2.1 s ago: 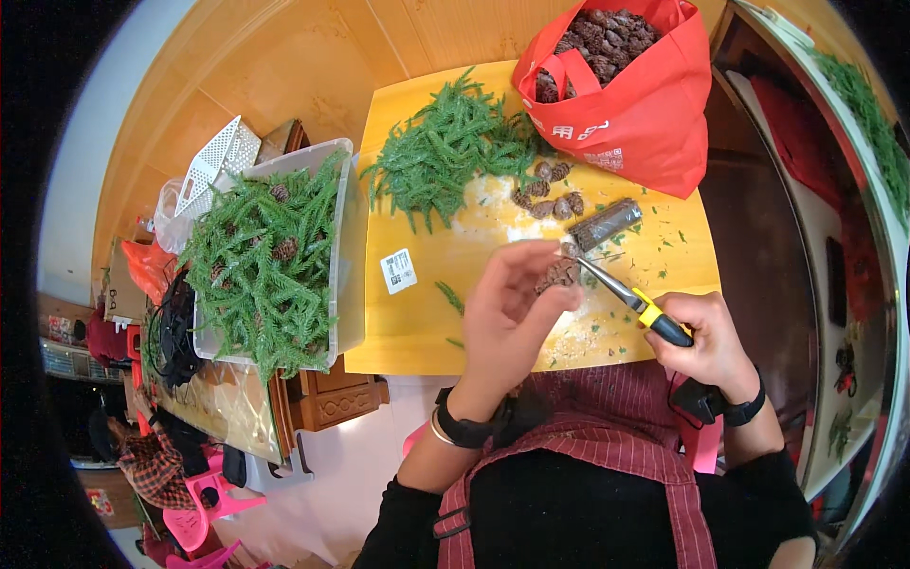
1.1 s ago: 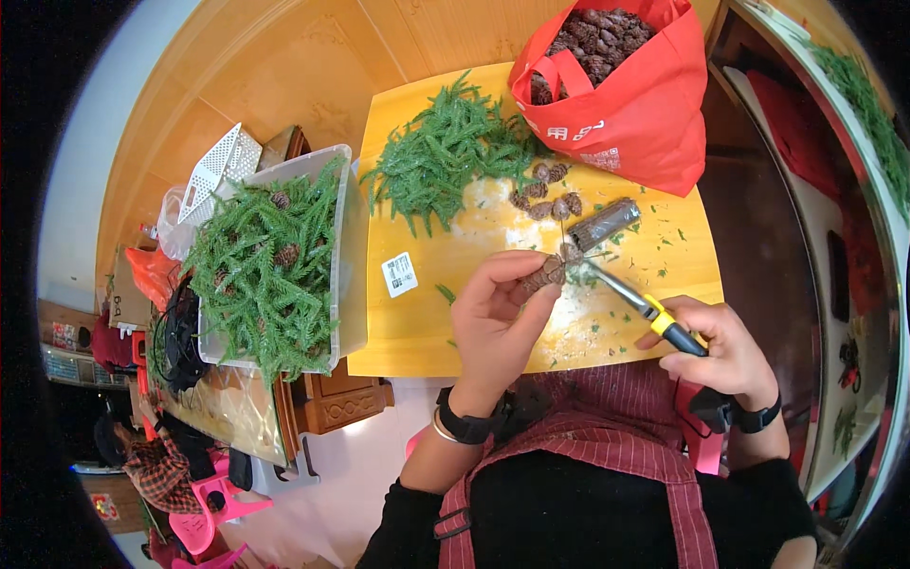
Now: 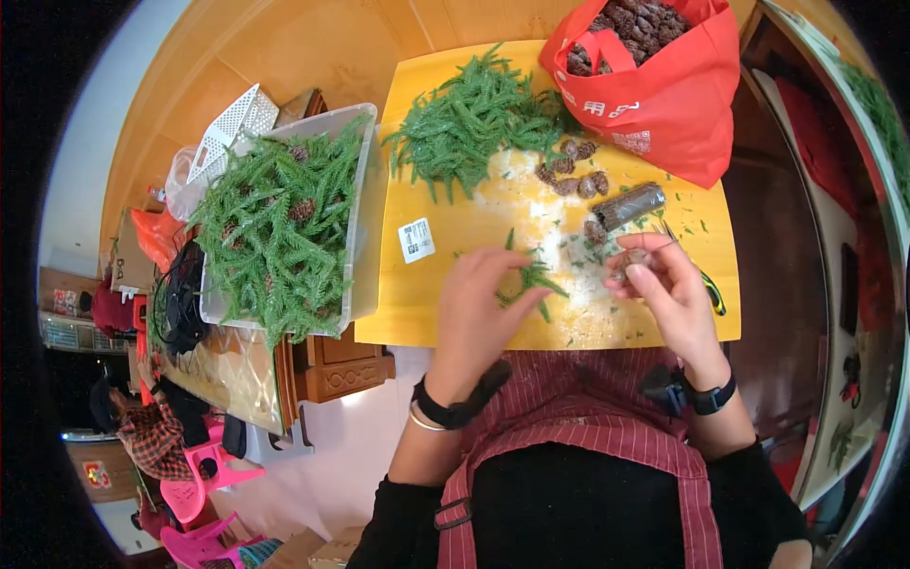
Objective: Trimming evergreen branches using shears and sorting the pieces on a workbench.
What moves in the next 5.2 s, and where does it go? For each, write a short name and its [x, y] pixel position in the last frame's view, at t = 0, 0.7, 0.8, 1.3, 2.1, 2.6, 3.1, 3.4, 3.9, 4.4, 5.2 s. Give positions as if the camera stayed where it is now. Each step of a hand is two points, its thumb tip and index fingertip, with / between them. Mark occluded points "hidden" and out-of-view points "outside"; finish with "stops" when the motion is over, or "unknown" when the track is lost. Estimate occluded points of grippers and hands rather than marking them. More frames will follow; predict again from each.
small brown pine cone: [634, 262] [639, 282] [634, 289] [615, 307] [607, 292] [609, 293] [613, 289] [613, 292] [618, 296] hidden hidden
green evergreen sprig: [523, 276] [557, 267] [560, 265] [571, 270] [580, 257] [582, 270] [590, 271] [591, 272] [592, 285] [595, 293] [588, 314]
left hand: [546, 296]/[528, 266] [539, 290]/[533, 248] [538, 293]/[529, 249] [554, 276]/[557, 249] [566, 272]/[566, 253] [578, 284]/[575, 261] [587, 282]/[581, 265] [591, 284]/[588, 269] [597, 300]/[588, 276] [601, 318]/[590, 296] [598, 330]/[592, 313]
right hand: [635, 267]/[622, 242] [646, 285]/[632, 259] [638, 296]/[628, 265] [604, 327]/[603, 281] [599, 312]/[602, 266] [605, 310]/[605, 255] [604, 309]/[627, 238] [606, 310]/[633, 238] [603, 315]/[632, 229] [624, 324]/[642, 238] [622, 301]/[608, 282]

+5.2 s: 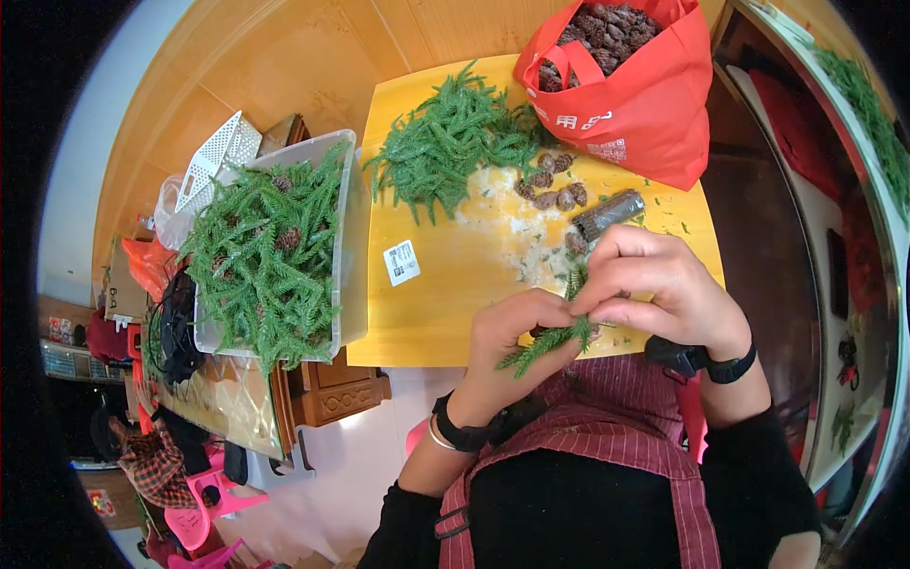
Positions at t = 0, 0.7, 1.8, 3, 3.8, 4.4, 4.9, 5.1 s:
yellow and black pliers: [676, 271] [676, 271] [676, 271] [676, 271] [676, 271] [668, 275] [681, 283] [707, 322]
left hand: [582, 340]/[574, 324] [576, 324]/[568, 309] [571, 339]/[579, 318] [579, 341]/[563, 315] [573, 334]/[566, 315] [564, 327]/[554, 304] [560, 344]/[568, 324] [555, 351]/[568, 336]
right hand: [602, 311]/[585, 294] [602, 330]/[613, 306] [597, 330]/[591, 304] [594, 320]/[592, 314] [602, 316]/[588, 298] [672, 325]/[683, 271] [699, 301]/[700, 303] [713, 355]/[723, 346]

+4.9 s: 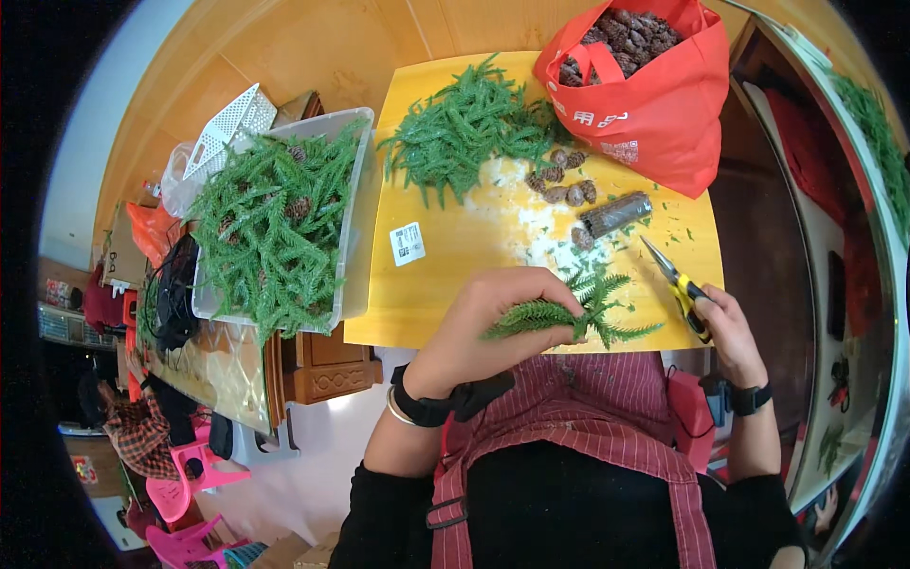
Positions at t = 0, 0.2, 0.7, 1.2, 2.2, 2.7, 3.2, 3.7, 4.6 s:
yellow and black pliers: [681, 287] [705, 324] [686, 328] [687, 336] [686, 345] [686, 348] [684, 353] [687, 349] [677, 306]
green evergreen sprig: [580, 313] [580, 321] [579, 351] [577, 361] [576, 373] [576, 375] [579, 380] [582, 376] [589, 297]
left hand: [561, 332]/[571, 312] [556, 337]/[570, 323] [561, 368]/[571, 345] [565, 377]/[574, 355] [567, 391]/[576, 371] [569, 392]/[579, 374] [571, 400]/[582, 380] [574, 395]/[582, 374] [581, 321]/[590, 302]
right hand: [698, 306]/[698, 308] [709, 356]/[719, 350] [714, 345]/[742, 323] [731, 343]/[752, 325] [734, 331]/[757, 320] [732, 330]/[759, 324] [735, 331]/[755, 326] [732, 333]/[753, 326] [676, 346]/[706, 326]

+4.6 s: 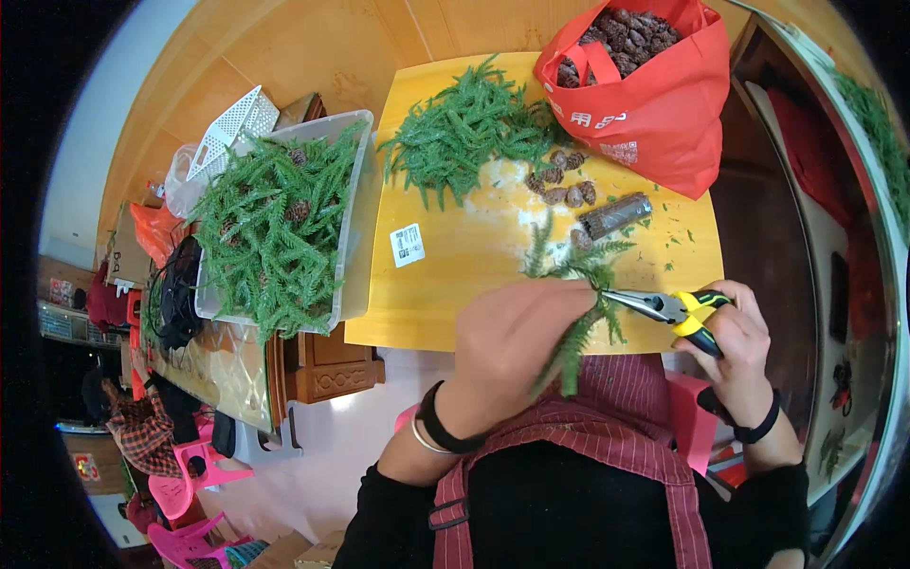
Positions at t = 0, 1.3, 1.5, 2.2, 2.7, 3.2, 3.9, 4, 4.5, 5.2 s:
yellow and black pliers: [674, 309] [673, 328] [674, 317] [676, 298] [666, 312] [669, 294] [662, 306] [665, 307] [669, 307] [663, 317]
small brown pine cone: hidden [561, 396] [566, 370] [566, 373] [566, 375] [567, 374] [569, 372] [569, 365] [565, 366] [559, 391]
green evergreen sprig: [583, 300] [579, 371] [579, 345] [577, 307] [576, 350] [566, 288] [576, 343] [572, 336] [574, 336] [570, 363]
left hand: [576, 324]/[584, 305] [568, 385]/[579, 354] [570, 359]/[576, 331] [564, 329]/[572, 303] [566, 361]/[575, 329] [547, 309]/[558, 288] [566, 364]/[568, 323] [566, 359]/[565, 317] [567, 354]/[563, 327] [566, 382]/[558, 339]
right hand: [673, 349]/[704, 330] [687, 353]/[713, 317] [689, 348]/[717, 315] [687, 352]/[709, 312] [681, 361]/[701, 317] [682, 343]/[716, 316] [683, 365]/[690, 319] [685, 364]/[694, 320] [691, 365]/[700, 324] [683, 367]/[694, 322]

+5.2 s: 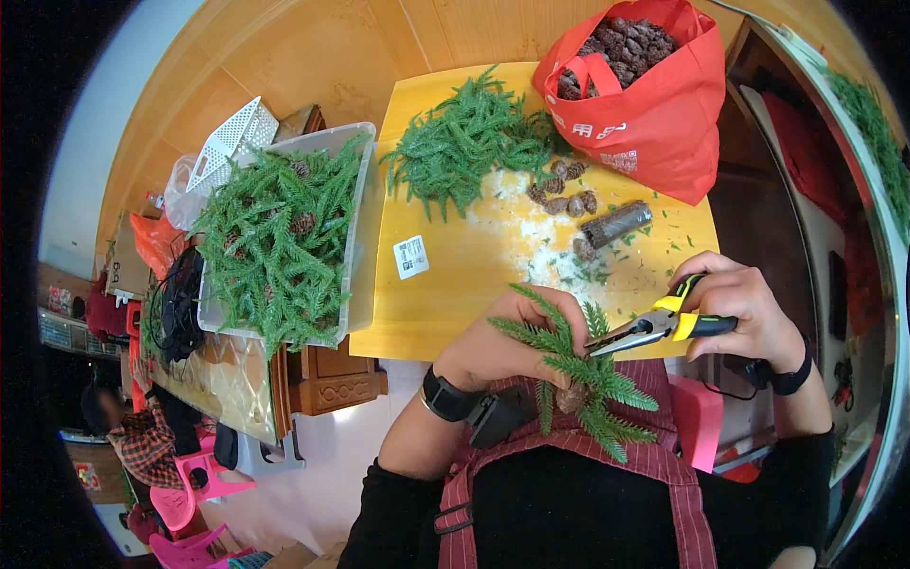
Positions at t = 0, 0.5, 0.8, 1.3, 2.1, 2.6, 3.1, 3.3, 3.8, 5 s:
yellow and black pliers: [667, 321] [669, 298] [662, 306] [662, 308] [658, 313] [661, 296] [660, 304] [656, 311] [665, 301] [666, 297]
small brown pine cone: [570, 397] [572, 382] [572, 374] [573, 374] [570, 388] [573, 379] [576, 371] [573, 371] [573, 340] hidden
green evergreen sprig: [580, 370] [566, 303] [578, 341] [580, 343] [580, 362] [573, 312] [582, 343] [580, 341] [570, 319] [568, 310]
left hand: [577, 388]/[567, 347] [555, 320]/[560, 297] [566, 363]/[571, 322] [572, 367]/[567, 321] [562, 377]/[572, 329] [566, 320]/[570, 297] [568, 359]/[571, 321] [563, 363]/[567, 323] [557, 337]/[562, 307] [558, 325]/[566, 304]
right hand: [688, 370]/[696, 325] [687, 349]/[715, 319] [685, 363]/[692, 320] [683, 360]/[705, 321] [679, 367]/[696, 326] [676, 352]/[695, 315] [679, 360]/[687, 322] [679, 362]/[686, 323] [683, 359]/[696, 322] [688, 349]/[713, 314]

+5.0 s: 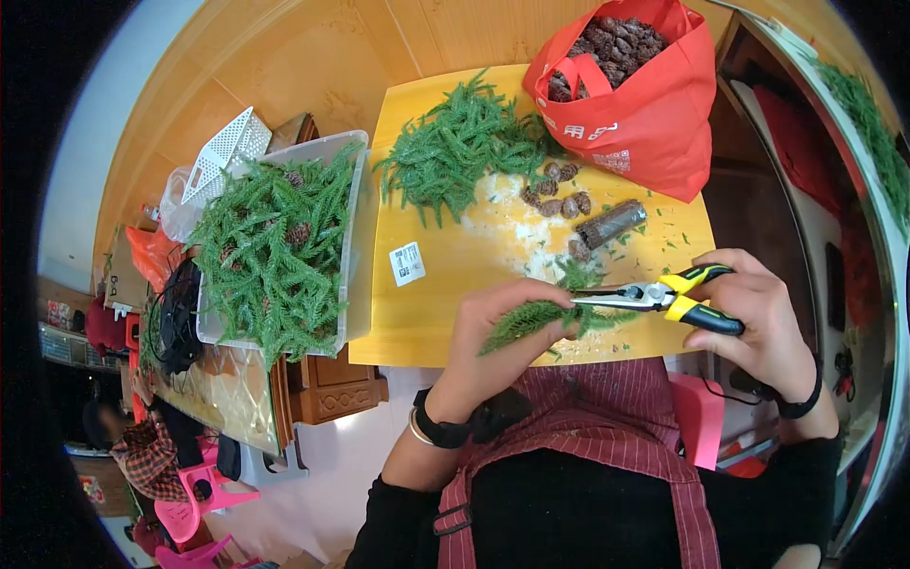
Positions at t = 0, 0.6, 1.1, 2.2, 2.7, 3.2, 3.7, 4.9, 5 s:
green evergreen sprig: [566, 312] [573, 313] [563, 302] [577, 359] [559, 298] [580, 342] [583, 361] [561, 299] [561, 300]
left hand: [557, 327]/[564, 307] [564, 332]/[567, 308] [559, 321]/[563, 301] [556, 365]/[551, 341] [561, 322]/[564, 302] [568, 356]/[571, 324] [557, 359]/[562, 339] [558, 314]/[557, 295] [560, 316]/[559, 297]
right hand: [688, 347]/[712, 312] [687, 354]/[709, 318] [686, 352]/[712, 318] [679, 358]/[688, 320] [679, 351]/[708, 316] [682, 359]/[688, 315] [676, 353]/[684, 312] [680, 356]/[693, 308] [679, 356]/[694, 308]

